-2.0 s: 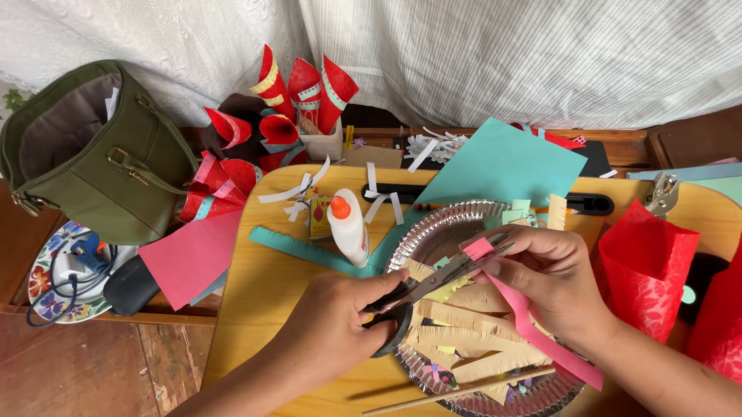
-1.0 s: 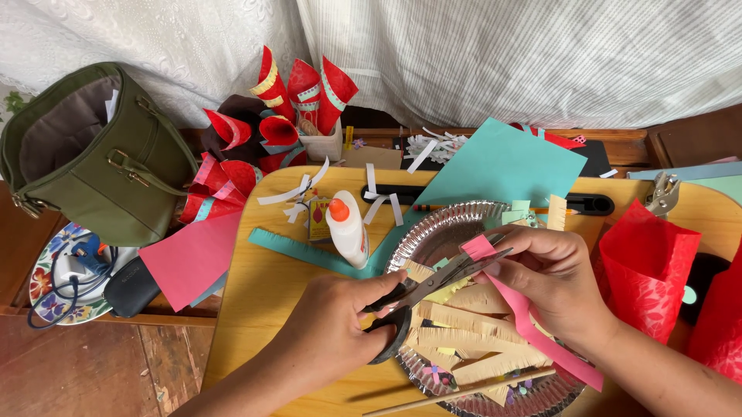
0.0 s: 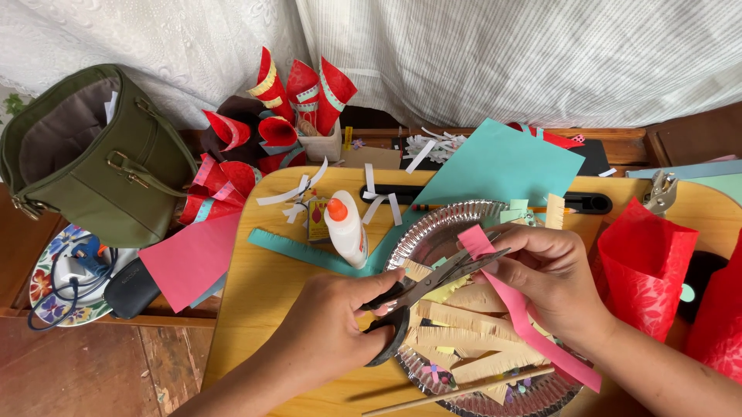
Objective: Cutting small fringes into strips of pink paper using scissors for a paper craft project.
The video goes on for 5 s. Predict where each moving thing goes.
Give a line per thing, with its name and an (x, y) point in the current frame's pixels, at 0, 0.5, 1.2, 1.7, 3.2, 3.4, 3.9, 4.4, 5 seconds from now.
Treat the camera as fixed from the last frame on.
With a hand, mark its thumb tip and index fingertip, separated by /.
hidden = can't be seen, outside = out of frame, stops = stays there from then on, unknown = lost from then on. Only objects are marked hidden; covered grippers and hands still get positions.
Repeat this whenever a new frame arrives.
black-handled scissors: (420, 291) (419, 289) (418, 288) (417, 289) (418, 288) (417, 288) (428, 287) (461, 269) (489, 255)
pink paper strip: (518, 310) (519, 312) (519, 311) (519, 311) (519, 310) (518, 310) (522, 309) (576, 285) (600, 278)
left hand: (401, 323)/(406, 272) (401, 321)/(408, 273) (401, 324)/(407, 274) (399, 321)/(406, 272) (391, 321)/(402, 268) (398, 319)/(404, 269) (400, 319)/(414, 262) (422, 312)/(442, 241) (448, 294)/(474, 229)
right hand: (487, 266)/(480, 257) (485, 265)/(480, 259) (487, 267)/(483, 258) (486, 269)/(481, 263) (485, 266)/(484, 261) (483, 267)/(482, 263) (494, 269)/(490, 259) (557, 245)/(551, 238) (582, 240)/(574, 231)

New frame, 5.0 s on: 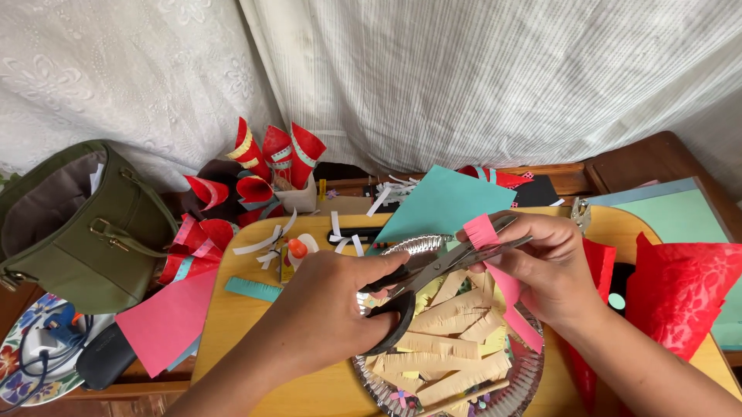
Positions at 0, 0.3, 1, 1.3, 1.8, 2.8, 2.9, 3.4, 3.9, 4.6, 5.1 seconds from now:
pink paper strip: (508, 285) (503, 286) (498, 285) (498, 285) (498, 283) (491, 274) stops
left hand: (393, 311)/(412, 255) (390, 312)/(407, 261) (390, 309)/(410, 270) (391, 307)/(404, 288) (385, 305)/(405, 256) (379, 304)/(399, 249) (378, 304)/(402, 250) (380, 299)/(400, 253) (380, 303)/(402, 254) (380, 298)/(401, 252) (383, 297)/(405, 255)
right hand: (491, 256)/(484, 249) (483, 258)/(482, 246) (481, 258)/(479, 249) (477, 257)/(472, 251) stops

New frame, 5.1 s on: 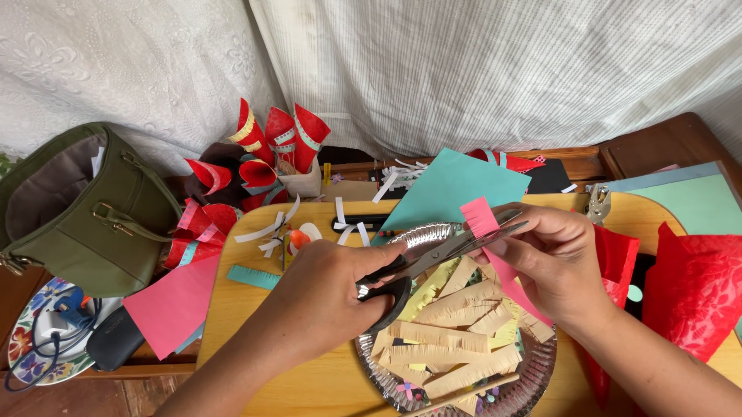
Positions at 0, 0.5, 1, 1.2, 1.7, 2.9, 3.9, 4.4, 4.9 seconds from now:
left hand: (389, 291)/(412, 246) (385, 293)/(408, 245) (386, 292)/(409, 249) (382, 297)/(407, 241) (385, 299)/(408, 243) (385, 292)/(410, 245) (382, 299)/(417, 245) (384, 299)/(416, 240) (390, 298)/(389, 225)
right hand: (490, 245)/(489, 242) (490, 244)/(490, 242) (488, 244)/(490, 243) (489, 244)/(486, 237) (493, 245)/(492, 234) (488, 239)/(485, 239) (488, 239)/(482, 237) (493, 239)/(489, 232) (516, 229)/(502, 222)

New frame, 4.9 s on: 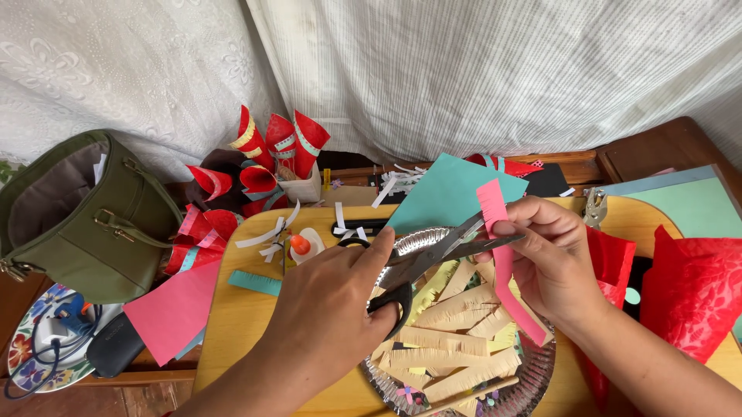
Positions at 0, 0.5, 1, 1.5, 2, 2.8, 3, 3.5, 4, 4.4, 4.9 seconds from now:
left hand: (390, 301)/(388, 229) (391, 305)/(408, 246) (390, 303)/(414, 251) (386, 301)/(404, 245) (383, 303)/(410, 250) (380, 300)/(407, 249) (380, 307)/(405, 249) (379, 301)/(408, 249) stops
right hand: (513, 233)/(500, 226) (498, 243)/(495, 232) (488, 245)/(488, 237) (491, 242)/(486, 234) (490, 245)/(485, 239) (488, 246)/(486, 251) (491, 245)/(486, 242) (488, 246)/(486, 249) (487, 247)/(484, 244) (487, 245)/(486, 235) (488, 242)/(486, 234)

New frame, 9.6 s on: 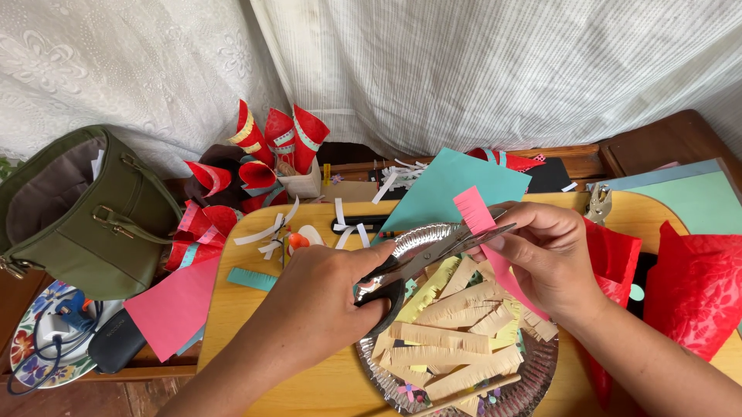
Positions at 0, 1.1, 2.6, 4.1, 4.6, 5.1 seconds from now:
left hand: (376, 300)/(405, 247) (394, 299)/(410, 243) (382, 300)/(405, 250) (383, 303)/(409, 261) (378, 303)/(406, 252) (379, 303)/(403, 252)

